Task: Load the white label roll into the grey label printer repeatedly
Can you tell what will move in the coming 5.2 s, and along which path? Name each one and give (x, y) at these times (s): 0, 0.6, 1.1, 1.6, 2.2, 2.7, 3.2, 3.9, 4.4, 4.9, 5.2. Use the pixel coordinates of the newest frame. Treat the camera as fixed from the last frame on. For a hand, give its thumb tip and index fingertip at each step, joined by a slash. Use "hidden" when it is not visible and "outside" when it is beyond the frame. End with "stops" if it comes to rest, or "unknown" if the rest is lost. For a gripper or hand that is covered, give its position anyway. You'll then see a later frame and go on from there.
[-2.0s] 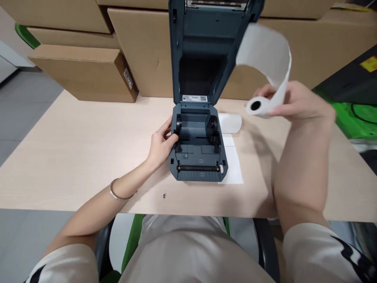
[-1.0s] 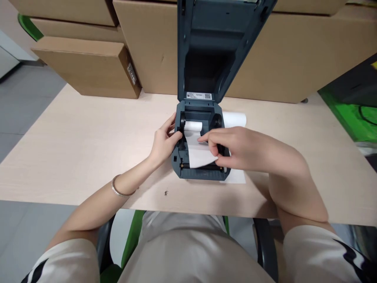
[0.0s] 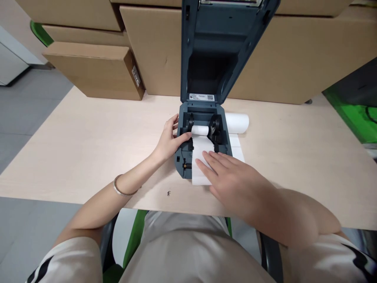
small narrow white paper roll: (200, 131) (201, 131) (201, 131) (201, 131) (201, 131) (201, 131) (201, 131) (201, 131) (201, 131) (201, 131) (203, 124)
grey label printer with hinged lid: (202, 130) (202, 131) (202, 130) (207, 137) (207, 137) (205, 137) (204, 131) stops
left hand: (190, 134)/(181, 114) (189, 130)/(183, 116) (170, 115)/(185, 116) (163, 115)/(177, 117) (176, 122)/(182, 122) (174, 123)/(182, 120) (186, 127)/(183, 117) (190, 133)/(184, 117) (188, 133)/(187, 119) (185, 134)/(187, 118) (184, 134)/(188, 118)
right hand: (212, 176)/(198, 162) (212, 163)/(220, 165) (251, 70)/(223, 66) (227, 136)/(218, 94) (234, 128)/(222, 118) (223, 148)/(216, 152) (241, 94)/(249, 107) (262, 188)/(247, 187) unknown

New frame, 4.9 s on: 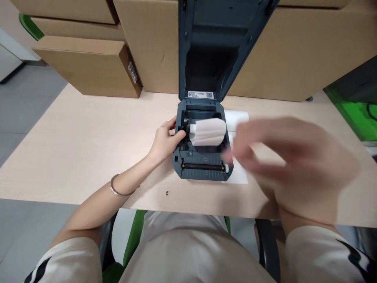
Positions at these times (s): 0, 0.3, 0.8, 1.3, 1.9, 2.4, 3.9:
small narrow white paper roll: (199, 130) (202, 123) (198, 125) (270, 118) (254, 123) stops
large wide white label roll: (236, 120) (236, 120) (236, 120) (236, 120) (236, 120) (259, 125) (201, 123)
right hand: (218, 134)/(207, 132) (210, 109)/(198, 109) (203, 124)/(199, 131) (258, 127)/(259, 117) (240, 130)/(235, 107) (258, 139)/(245, 122) (193, 185)/(186, 156)

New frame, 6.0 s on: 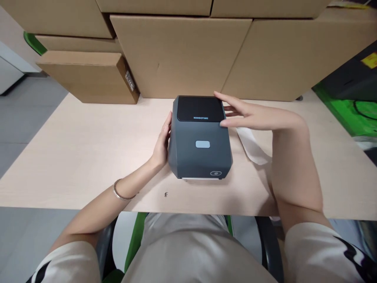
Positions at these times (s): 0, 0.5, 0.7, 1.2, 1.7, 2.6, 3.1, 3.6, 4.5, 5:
large wide white label roll: hidden hidden hidden (196, 126) (195, 127) (217, 97) (243, 86) (291, 65) (248, 83) (308, 110)
grey label printer with hinged lid: (200, 137) (201, 137) (201, 136) (196, 129) stops
right hand: (221, 129)/(211, 91) (222, 139)/(209, 91) (222, 139)/(208, 91) (226, 81)/(220, 92) (193, 135)/(189, 117) (210, 120)/(209, 88) unknown

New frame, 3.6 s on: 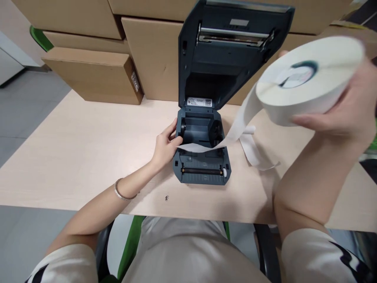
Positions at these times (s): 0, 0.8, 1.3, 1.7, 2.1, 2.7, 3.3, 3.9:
small narrow white paper roll: (249, 130) (249, 130) (249, 130) (249, 130) (249, 130) (274, 127) (198, 129) (195, 132)
large wide white label roll: (309, 81) (265, 95) (320, 124) (233, 126) (236, 122) stops
right hand: (284, 120)/(297, 54) (256, 120)/(253, 86) (300, 129)/(280, 112) (225, 137)/(221, 121) (236, 131)/(231, 114) (269, 135)/(262, 128) (202, 129)/(196, 126) (197, 110)/(204, 134)

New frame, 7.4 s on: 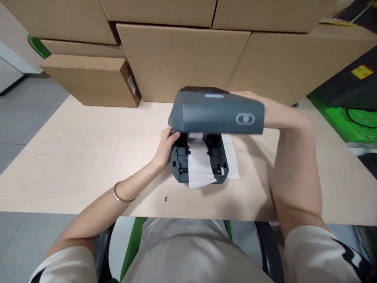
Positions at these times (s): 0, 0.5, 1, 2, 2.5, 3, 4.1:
small narrow white paper roll: (196, 136) (196, 136) (196, 136) (248, 119) (243, 133) stops
large wide white label roll: (228, 121) (228, 121) (228, 121) (228, 121) (228, 121) hidden (188, 129)
left hand: (180, 130)/(183, 126) (190, 140)/(180, 123) (181, 140)/(183, 123) stops
right hand: (230, 124)/(220, 96) (221, 91)/(214, 86) (207, 113)/(202, 114) (242, 127)/(247, 115) (237, 130)/(234, 114) unknown

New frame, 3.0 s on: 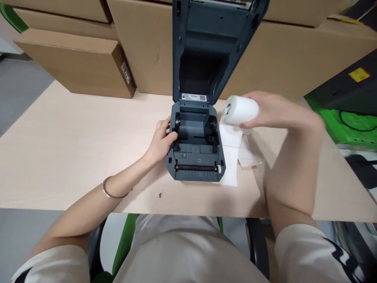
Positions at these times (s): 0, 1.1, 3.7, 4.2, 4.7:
grey label printer with hinged lid: (195, 130) (195, 131) (199, 137) (198, 137) (200, 132)
left hand: (175, 137)/(179, 118) (176, 136)/(177, 116) (172, 118)/(185, 125) unknown

